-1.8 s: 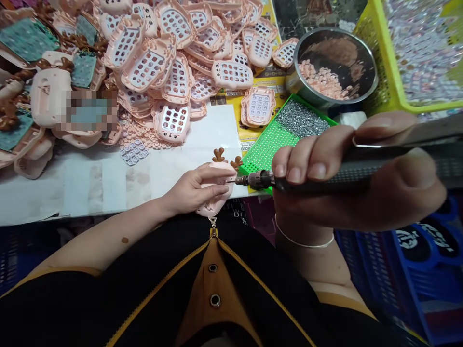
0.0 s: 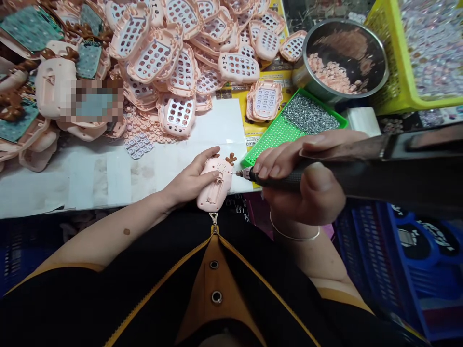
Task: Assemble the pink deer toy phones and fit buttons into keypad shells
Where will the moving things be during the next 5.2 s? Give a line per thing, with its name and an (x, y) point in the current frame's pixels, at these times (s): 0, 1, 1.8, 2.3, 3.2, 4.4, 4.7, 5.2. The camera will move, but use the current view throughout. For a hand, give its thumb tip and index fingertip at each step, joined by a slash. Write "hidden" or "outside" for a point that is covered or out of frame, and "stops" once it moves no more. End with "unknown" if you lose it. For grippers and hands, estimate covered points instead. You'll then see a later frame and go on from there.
electric screwdriver: (373, 166) (353, 170) (369, 146) (383, 126) hidden (402, 117) (392, 133) (376, 133)
pink deer toy phone: (215, 184) (212, 184) (215, 182) (215, 181) (211, 182) (221, 175) stops
left hand: (221, 174)/(220, 148) (225, 176)/(225, 167) (230, 177)/(227, 168) (228, 174)/(226, 167) (228, 177)/(226, 167) (234, 170)/(231, 162) stops
right hand: (299, 171)/(298, 164) (239, 178)/(249, 168) unknown

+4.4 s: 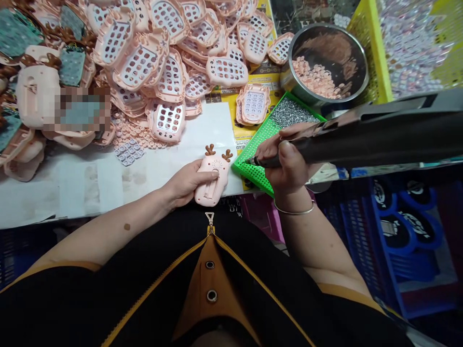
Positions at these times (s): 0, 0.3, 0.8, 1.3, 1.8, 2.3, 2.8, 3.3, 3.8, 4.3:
electric screwdriver: (362, 138) (355, 151) (330, 162) (304, 158) (331, 173) (352, 152) (349, 152) (341, 149) (310, 199) (308, 195)
pink deer toy phone: (212, 180) (212, 181) (212, 183) (210, 185) (210, 184) (208, 167) (209, 166) stops
left hand: (223, 176)/(222, 168) (223, 176)/(221, 167) (224, 178)/(222, 170) (222, 180)/(218, 175) (222, 178)/(219, 171) (216, 163)/(209, 148) (216, 161)/(209, 147) (214, 159)/(207, 145) stops
right hand: (280, 145)/(281, 136) (272, 151)/(274, 144) (290, 164)/(270, 162) (219, 173)/(233, 165) (264, 183)/(260, 167) (298, 151)/(294, 145) (284, 153)/(283, 145) (280, 153)/(284, 146) (281, 203)/(278, 191) (241, 203)/(252, 193)

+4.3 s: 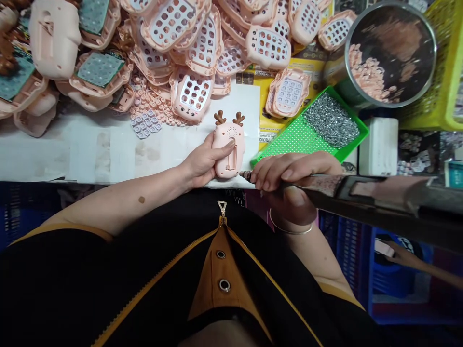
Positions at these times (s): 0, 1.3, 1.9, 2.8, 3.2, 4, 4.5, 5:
electric screwdriver: (373, 200) (397, 171) (392, 166) (359, 204) (354, 200) (399, 228) stops
pink deer toy phone: (228, 149) (233, 150) (232, 150) (233, 151) (235, 150) (199, 179) (173, 195) (162, 187)
left hand: (238, 143)/(229, 127) (241, 139)/(235, 125) (240, 138)/(233, 123) (242, 142)/(237, 132) (243, 142)/(237, 130) (194, 187)/(216, 163) (162, 217)/(189, 178) (142, 208)/(169, 171)
right hand: (277, 196)/(287, 187) (352, 163)/(347, 150) (326, 152)/(309, 146) (269, 209)/(266, 197) (233, 208)/(248, 192) unknown

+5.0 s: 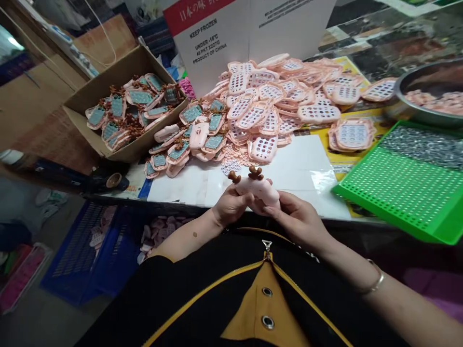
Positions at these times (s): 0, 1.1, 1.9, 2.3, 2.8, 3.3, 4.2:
pink antlered back shell with circuit board: (199, 135) (201, 134) (213, 156) (246, 177) (246, 175) (243, 181) (253, 177)
pink keypad front shell: (353, 134) (353, 134) (353, 134) (349, 128) (341, 129) (264, 173) (271, 177)
left hand: (254, 196)/(262, 182) (211, 138)/(191, 125) (208, 149)/(221, 144) (245, 177)/(249, 161) (243, 174)/(254, 165) (240, 179)/(254, 161) (266, 188)/(263, 169)
right hand: (261, 206)/(255, 198) (253, 204)/(254, 207) (265, 201)/(261, 205) (330, 151)/(329, 155) (341, 146)/(341, 153) (282, 194)/(276, 182) (270, 193)/(267, 178)

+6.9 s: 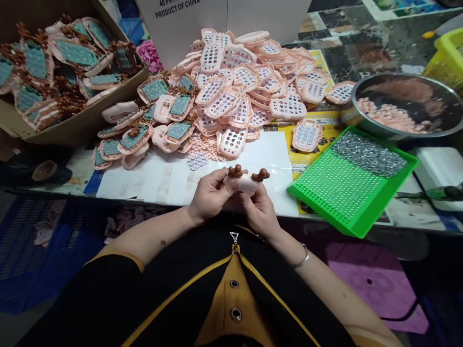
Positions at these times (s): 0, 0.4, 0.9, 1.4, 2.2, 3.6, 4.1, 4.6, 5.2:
electric screwdriver: (447, 193) (447, 193) (447, 193) (447, 193) outside (435, 151) (397, 133) (375, 128) (428, 145)
pink antlered back shell with circuit board: (242, 185) (252, 175) (249, 178) (253, 176) (275, 182) (272, 189) stops
pink keypad front shell: (241, 195) (254, 181) (251, 183) (254, 185) hidden hidden hidden hidden hidden
left hand: (242, 180)/(244, 174) (246, 189)/(247, 171) (248, 191)/(249, 174) (260, 178)/(259, 171) (283, 175)/(285, 167) (283, 185)/(281, 177) (286, 187)/(284, 179) (284, 188)/(284, 182) (285, 188)/(283, 183)
right hand: (240, 192)/(237, 179) (253, 181)/(240, 168) (259, 177)/(237, 173) (257, 190)/(250, 174) outside (433, 170)/(393, 186) (360, 164)/(358, 168) (334, 173)/(345, 176) (368, 159)/(368, 164)

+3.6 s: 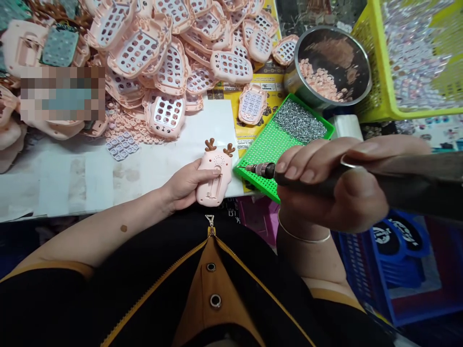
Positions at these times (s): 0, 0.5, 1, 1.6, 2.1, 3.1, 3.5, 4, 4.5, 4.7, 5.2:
electric screwdriver: hidden hidden hidden (354, 138) (349, 139) hidden hidden (371, 158) (359, 151) hidden hidden
pink antlered back shell with circuit board: (214, 177) (214, 180) (213, 181) (215, 179) (214, 181) (213, 185) (213, 184) (215, 171) (213, 169) (211, 163) (210, 164)
left hand: (223, 172)/(223, 162) (226, 175)/(226, 164) (226, 176)/(227, 166) (226, 175)/(226, 167) (225, 176)/(226, 168) (229, 177)/(226, 172) (227, 178)/(226, 170) (223, 163)/(220, 153) (220, 158)/(216, 148) (216, 153)/(211, 142) (215, 153)/(210, 142)
right hand: (352, 171)/(312, 180) (284, 161)/(283, 162) (257, 175)/(270, 173) (295, 144)/(295, 145) (287, 141)/(292, 135) (230, 166)/(240, 156) (241, 176)/(258, 172) (305, 147)/(305, 146) (301, 145)/(303, 144) (337, 179)/(332, 177) (276, 207)/(283, 201)

